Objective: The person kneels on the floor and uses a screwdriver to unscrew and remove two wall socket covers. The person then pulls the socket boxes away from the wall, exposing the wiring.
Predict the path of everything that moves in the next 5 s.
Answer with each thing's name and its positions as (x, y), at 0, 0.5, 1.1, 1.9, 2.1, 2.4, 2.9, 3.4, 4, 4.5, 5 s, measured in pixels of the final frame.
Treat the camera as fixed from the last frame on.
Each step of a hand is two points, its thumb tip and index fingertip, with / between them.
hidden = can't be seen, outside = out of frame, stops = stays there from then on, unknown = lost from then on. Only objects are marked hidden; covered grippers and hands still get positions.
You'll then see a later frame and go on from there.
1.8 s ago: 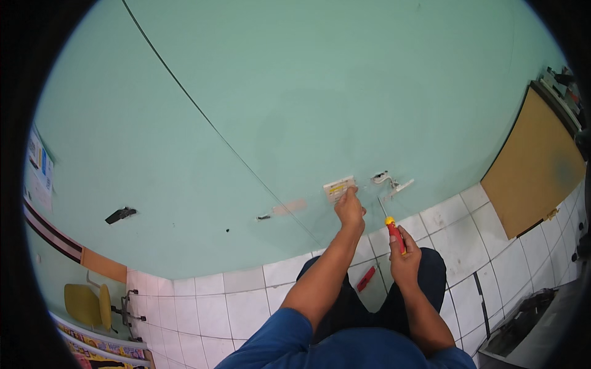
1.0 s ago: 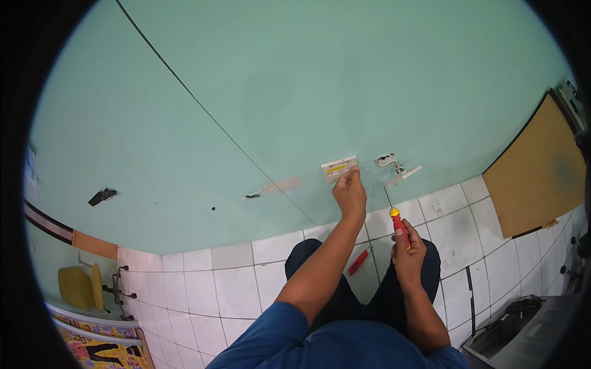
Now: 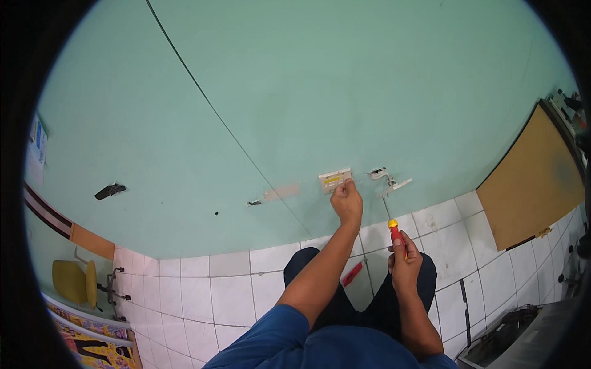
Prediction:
red and yellow screwdriver: (393, 227) (391, 228) (390, 225) (364, 217) (363, 216) (363, 214) (361, 216) stops
left hand: (347, 177)/(353, 184) (344, 180)/(352, 180) (348, 177)/(355, 189) (346, 191)/(360, 193) (352, 193)/(361, 197) (358, 195)/(363, 200) (367, 208)/(364, 222) (364, 206)/(366, 218) (363, 204)/(358, 223) stops
right hand: (396, 240)/(398, 233) (396, 239)/(396, 234) (395, 237)/(394, 231) (371, 229)/(369, 221) (370, 227)/(368, 220) (371, 225)/(368, 218) (362, 228)/(373, 214) (359, 229)/(367, 215) (360, 227)/(359, 221) (358, 226)/(367, 211) (366, 223)/(362, 217)

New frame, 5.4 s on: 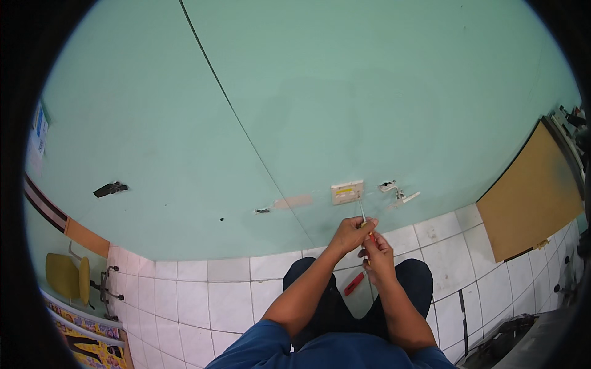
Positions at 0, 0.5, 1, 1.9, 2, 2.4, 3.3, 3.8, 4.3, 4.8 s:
red and yellow screwdriver: (368, 232) (365, 230) (365, 229) (367, 232) (365, 233) (366, 233) (371, 241) (384, 256) (382, 260) (370, 258)
left hand: (375, 219)/(372, 230) (363, 200)/(363, 207) (352, 200)/(358, 204) (356, 197)/(360, 201) (358, 196)/(361, 200) (361, 196)/(363, 199) (354, 195)/(365, 201) (359, 195)/(368, 200) (345, 226)/(348, 229) (286, 278)/(284, 281)
right hand: (366, 238)/(368, 229) (370, 235)/(363, 234) (361, 238)/(367, 226) (366, 237)/(366, 229) (365, 240)/(362, 233) (366, 242)/(366, 234) (376, 247)/(372, 240) (388, 261)/(383, 256) (387, 263)/(382, 259) (375, 262)/(371, 257)

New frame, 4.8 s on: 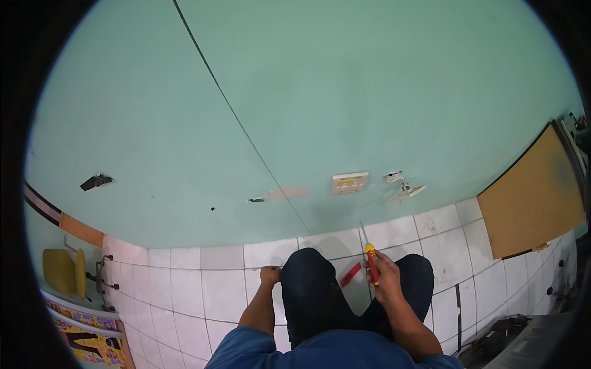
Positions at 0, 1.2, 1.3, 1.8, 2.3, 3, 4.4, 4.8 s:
red and yellow screwdriver: (370, 252) (351, 222) (350, 221) (347, 215) (352, 223) (377, 244) (396, 264) (396, 261)
white socket with yellow label: (350, 184) (350, 184) (350, 184) (350, 184) (352, 182) (355, 187) (335, 217) (351, 211)
left hand: (281, 267)/(279, 269) (276, 242)/(270, 240) (288, 234)/(284, 232) (347, 214)/(347, 220) (333, 182)/(337, 197) (346, 188)/(343, 197) (316, 219)/(332, 217) (316, 228)/(331, 224)
right hand: (375, 257)/(371, 250) (356, 227)/(351, 222) (358, 226)/(350, 221) (349, 225)/(352, 215) (349, 235)/(355, 222) (375, 253)/(379, 243) (394, 270)/(396, 263) (395, 267)/(397, 261)

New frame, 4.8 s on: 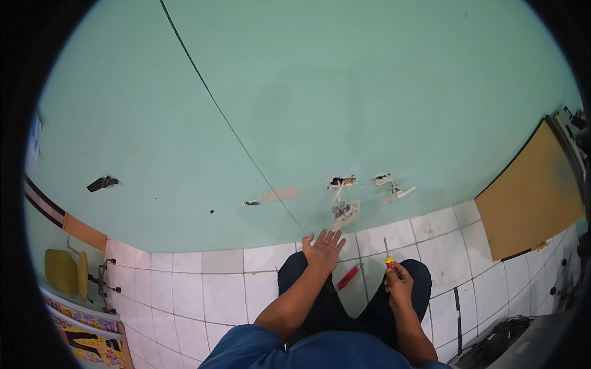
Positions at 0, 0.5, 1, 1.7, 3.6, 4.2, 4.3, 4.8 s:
red and yellow screwdriver: (390, 263) (392, 261) (394, 261) (391, 260) (389, 263) (356, 210) (359, 208) (360, 207)
white socket with yellow label: (345, 214) (345, 214) (341, 217) (349, 214) (330, 225) (326, 228) stops
left hand: (311, 231)/(326, 228) (320, 196)/(317, 196) (338, 196)/(334, 198) (345, 193)/(339, 202) (324, 206)/(324, 204) (318, 207)/(318, 206) stops
right hand: (389, 268)/(391, 263) (390, 267)/(392, 261) (392, 268)/(395, 262) (389, 266)/(392, 260) (389, 271)/(391, 264) (360, 223)/(365, 210) stops

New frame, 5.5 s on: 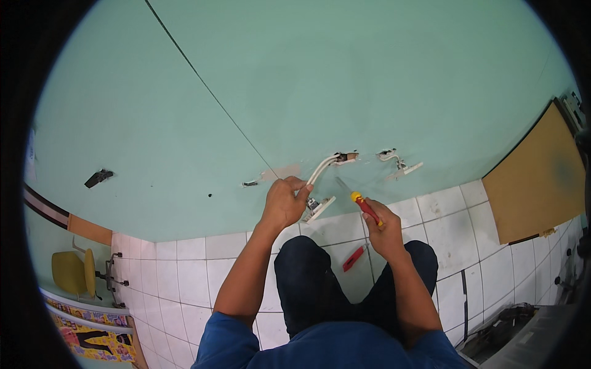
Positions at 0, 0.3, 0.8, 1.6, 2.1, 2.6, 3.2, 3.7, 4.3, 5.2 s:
red and yellow screwdriver: (357, 198) (377, 191) (389, 204) (401, 209) (411, 210) (409, 225) (429, 202) (444, 213) stops
white socket with yellow label: (318, 208) (350, 218) (371, 196) (350, 200) (349, 203) (346, 204) (337, 200) stops
white socket with cable: (408, 170) (408, 170) (408, 170) (408, 170) (408, 170) (408, 170) (408, 170) (403, 176) (394, 193) (402, 172)
left hand: (309, 187)/(308, 187) (340, 206)/(337, 208) (365, 202)/(360, 206) (347, 203)/(337, 201) (339, 164)/(345, 167) (347, 188)/(349, 189) (394, 201)/(359, 175) (405, 175)/(386, 177) (384, 193)/(376, 186) (385, 166)/(378, 167)
right hand: (367, 214)/(368, 199) (382, 209)/(386, 194) (393, 221)/(398, 207) (406, 228)/(411, 214) (415, 229)/(422, 215) (414, 241)/(418, 231) (436, 213)/(429, 204) (447, 225)/(443, 215) (448, 226)/(444, 218) (445, 212)/(439, 217)

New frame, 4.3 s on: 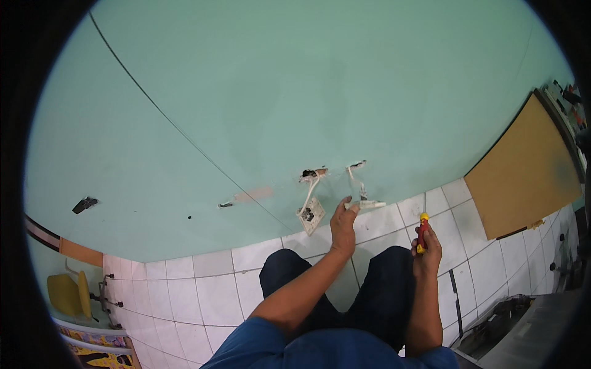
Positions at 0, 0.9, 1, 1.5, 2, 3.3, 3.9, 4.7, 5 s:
red and yellow screwdriver: (424, 220) (424, 216) (425, 218) (434, 229) (450, 239) (389, 185) (403, 214) (379, 182) (376, 181)
white socket with yellow label: (310, 215) (310, 215) (310, 215) (310, 215) (310, 215) (310, 215) (312, 215) (315, 214) (334, 232)
white socket with cable: (367, 205) (375, 182) (374, 185) (404, 198) (382, 252) (365, 258) (378, 238) (353, 216) (356, 232)
left hand: (358, 205)/(350, 198) (358, 178)/(351, 179) (355, 171)/(354, 176) (381, 181)/(377, 196) (373, 232)/(363, 237) (364, 237)/(357, 238) (335, 191)/(326, 178) (320, 180)/(318, 193) (335, 208)/(332, 217)
right hand: (427, 231)/(424, 223) (423, 219)/(417, 223) (423, 220)/(418, 225) (433, 232)/(428, 234) (451, 239)/(444, 241) (372, 184)/(374, 193) (387, 209)/(387, 215) (366, 181)/(366, 182) (364, 180)/(365, 183)

